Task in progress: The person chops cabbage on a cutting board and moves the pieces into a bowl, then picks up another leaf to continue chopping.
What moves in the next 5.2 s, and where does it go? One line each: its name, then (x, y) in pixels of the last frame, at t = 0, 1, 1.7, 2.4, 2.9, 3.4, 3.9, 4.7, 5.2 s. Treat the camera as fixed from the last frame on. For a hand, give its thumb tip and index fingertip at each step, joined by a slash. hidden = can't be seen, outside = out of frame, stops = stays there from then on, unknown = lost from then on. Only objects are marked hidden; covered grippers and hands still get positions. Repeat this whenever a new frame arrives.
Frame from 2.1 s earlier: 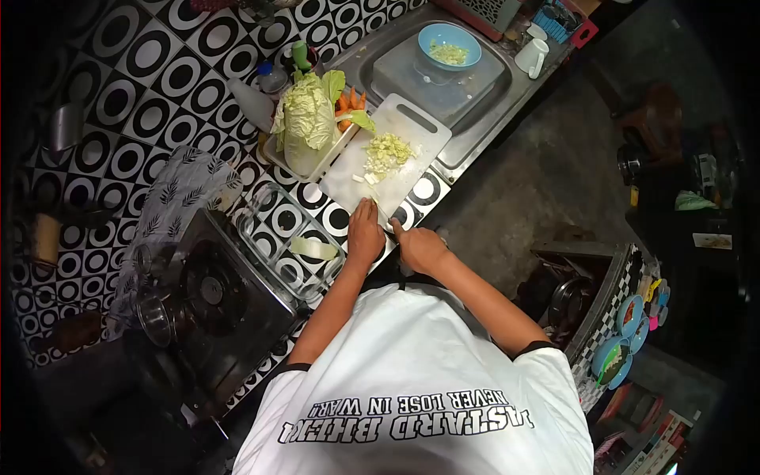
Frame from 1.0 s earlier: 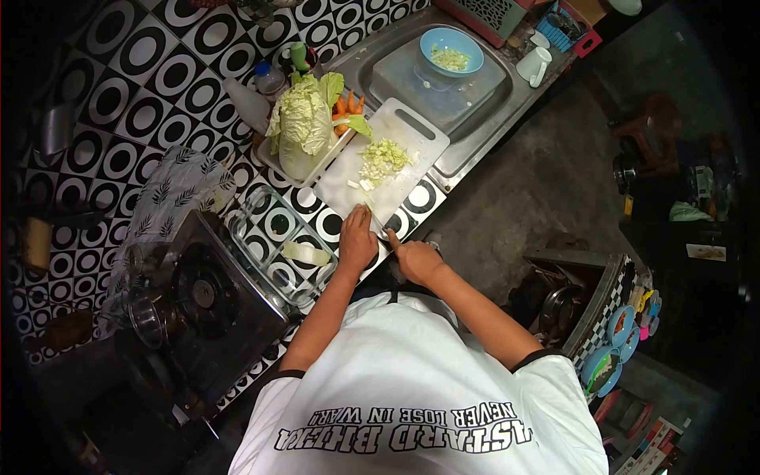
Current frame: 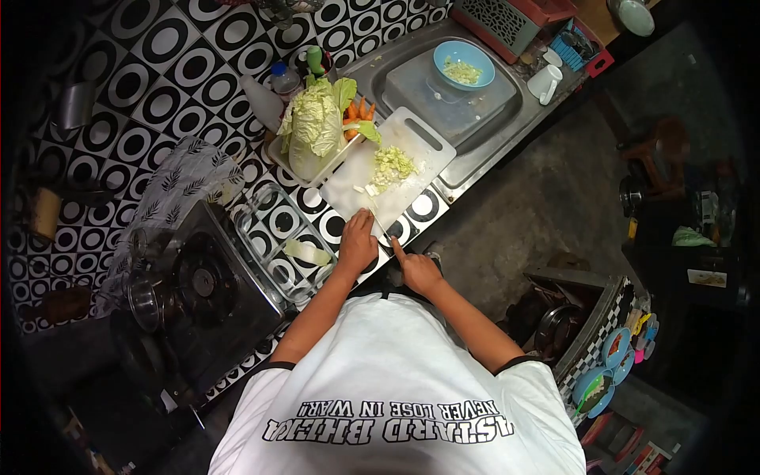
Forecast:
right hand: (409, 270)/(395, 235) (406, 253)/(393, 226) (400, 254)/(390, 226) (397, 254)/(387, 226) (404, 249)/(390, 224) stops

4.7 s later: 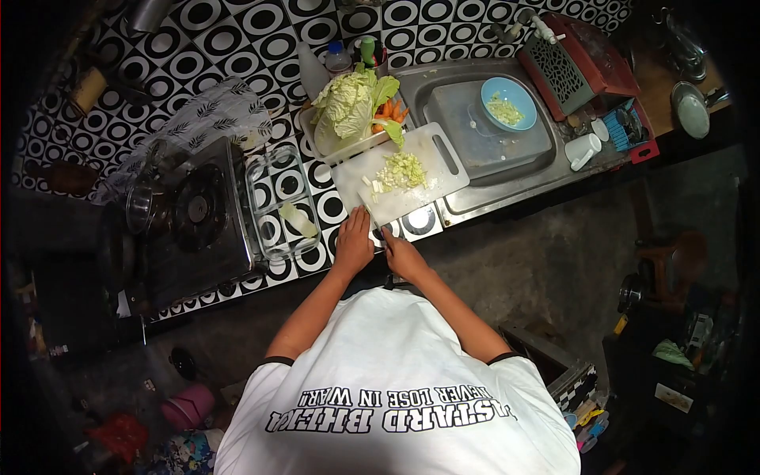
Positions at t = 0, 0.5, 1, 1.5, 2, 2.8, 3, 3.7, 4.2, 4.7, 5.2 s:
right hand: (387, 248)/(383, 228) (388, 249)/(384, 229) (389, 248)/(385, 229) (388, 248)/(383, 227) (388, 250)/(383, 228) (392, 253)/(388, 225) (391, 254)/(388, 226) (400, 266)/(393, 239) (407, 262)/(398, 238) (397, 254)/(390, 227) (384, 244)/(382, 219)

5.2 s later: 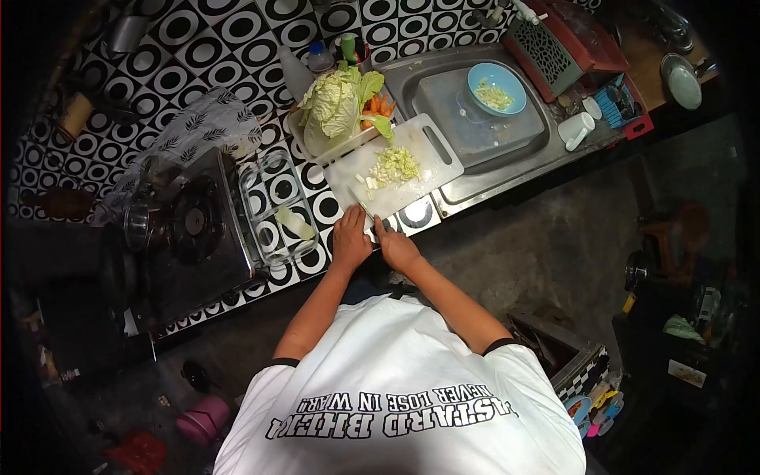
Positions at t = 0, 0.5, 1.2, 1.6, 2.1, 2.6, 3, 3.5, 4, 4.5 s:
kitchen knife: (367, 210) (365, 208) (364, 208) (362, 201) (364, 207) (373, 215) (372, 213) (377, 198) stops
cabbage leaf piece: (366, 217) (367, 221) (366, 221) (365, 220) (365, 219) (366, 217) (365, 216) (360, 208) (355, 197) (350, 189)
left hand: (363, 236)/(363, 210) (365, 236)/(363, 209) (364, 236)/(362, 209) (363, 235)/(362, 208) (364, 235)/(362, 210) (362, 235)/(362, 210) (361, 235)/(360, 209) (366, 220)/(361, 207) (359, 204)/(358, 200) (353, 196)/(353, 193)
right hand: (382, 241)/(379, 215) (380, 241)/(378, 215) (380, 240)/(379, 215) (370, 236)/(374, 208) (379, 239)/(377, 214) (396, 245)/(388, 220) (395, 237)/(385, 214) (406, 222)/(394, 200) (408, 218)/(393, 197) (397, 225)/(387, 202)

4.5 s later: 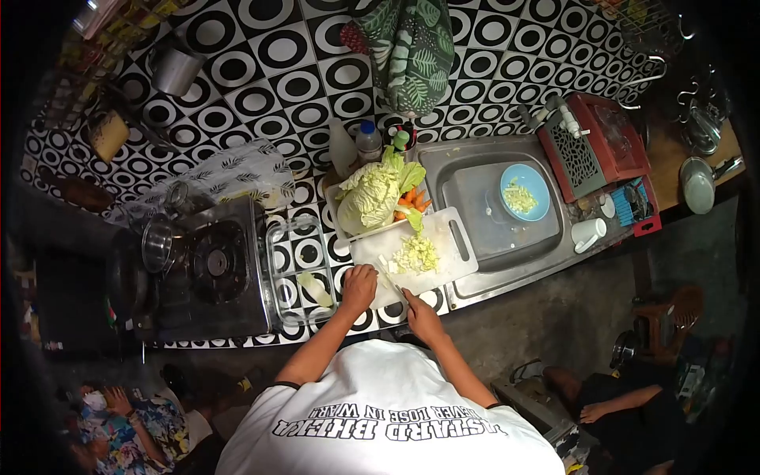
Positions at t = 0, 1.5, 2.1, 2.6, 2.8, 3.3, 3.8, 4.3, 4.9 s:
left hand: (375, 278)/(376, 275) (371, 269)/(371, 263) (369, 267)/(369, 260) (369, 267)/(369, 260) (369, 267)/(368, 258) (368, 268)/(368, 260) (369, 269)/(369, 261) stops

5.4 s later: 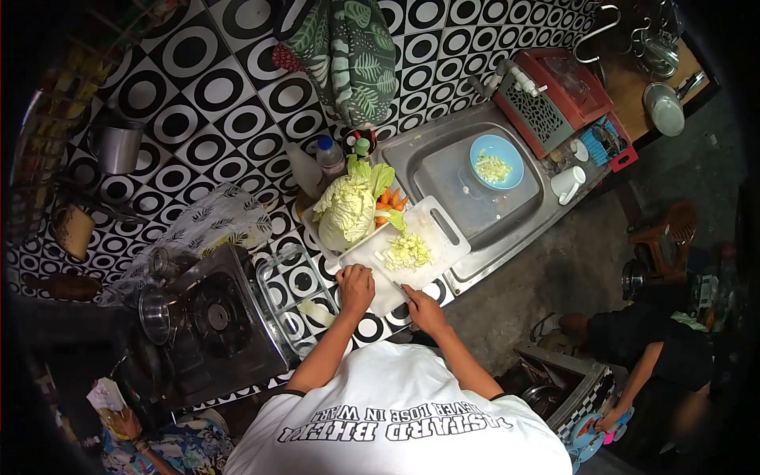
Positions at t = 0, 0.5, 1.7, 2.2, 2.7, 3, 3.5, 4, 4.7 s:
kitchen knife: (393, 280) (393, 282) (386, 286) (384, 288) (384, 287) (379, 287) stops
right hand: (412, 304)/(405, 285) (412, 304)/(405, 285) (402, 309)/(398, 291) (399, 311)/(395, 292) (397, 311)/(393, 292) (392, 315)/(392, 294) (384, 316)/(386, 297) (382, 318)/(385, 298) (379, 321)/(383, 297)

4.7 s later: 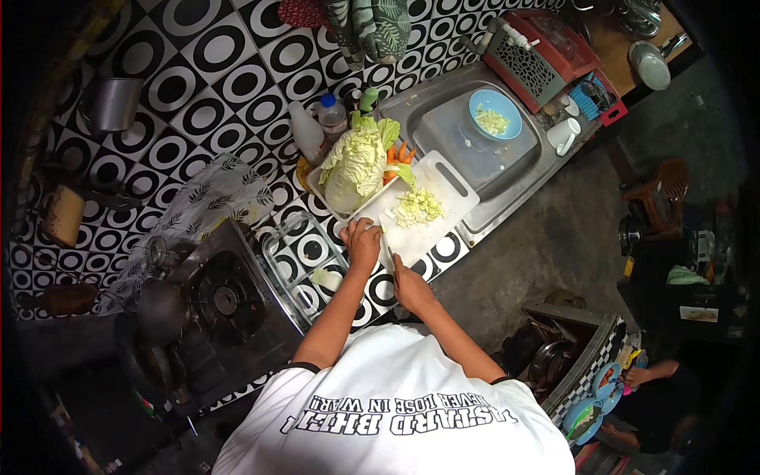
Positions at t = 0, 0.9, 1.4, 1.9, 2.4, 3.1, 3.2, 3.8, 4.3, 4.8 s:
kitchen knife: (388, 247) (388, 246) (388, 247) (387, 248) (385, 242) (396, 240) (401, 242) (404, 241) (439, 240) (455, 223)
left hand: (379, 236)/(379, 231) (379, 236)/(379, 232) (378, 235)/(379, 231) (378, 236)/(380, 232) (378, 234)/(380, 232) (381, 237)/(382, 230) (385, 237)/(385, 231) (380, 226)/(380, 219) (408, 214)/(410, 208) (421, 207)/(423, 200)
right hand: (398, 280)/(399, 255) (403, 287)/(401, 255) (400, 285)/(398, 254) (399, 286)/(398, 255) (396, 280)/(396, 249) (406, 279)/(406, 250) (414, 278)/(412, 250) (423, 279)/(417, 252) (453, 270)/(451, 251) (466, 249)/(467, 233)

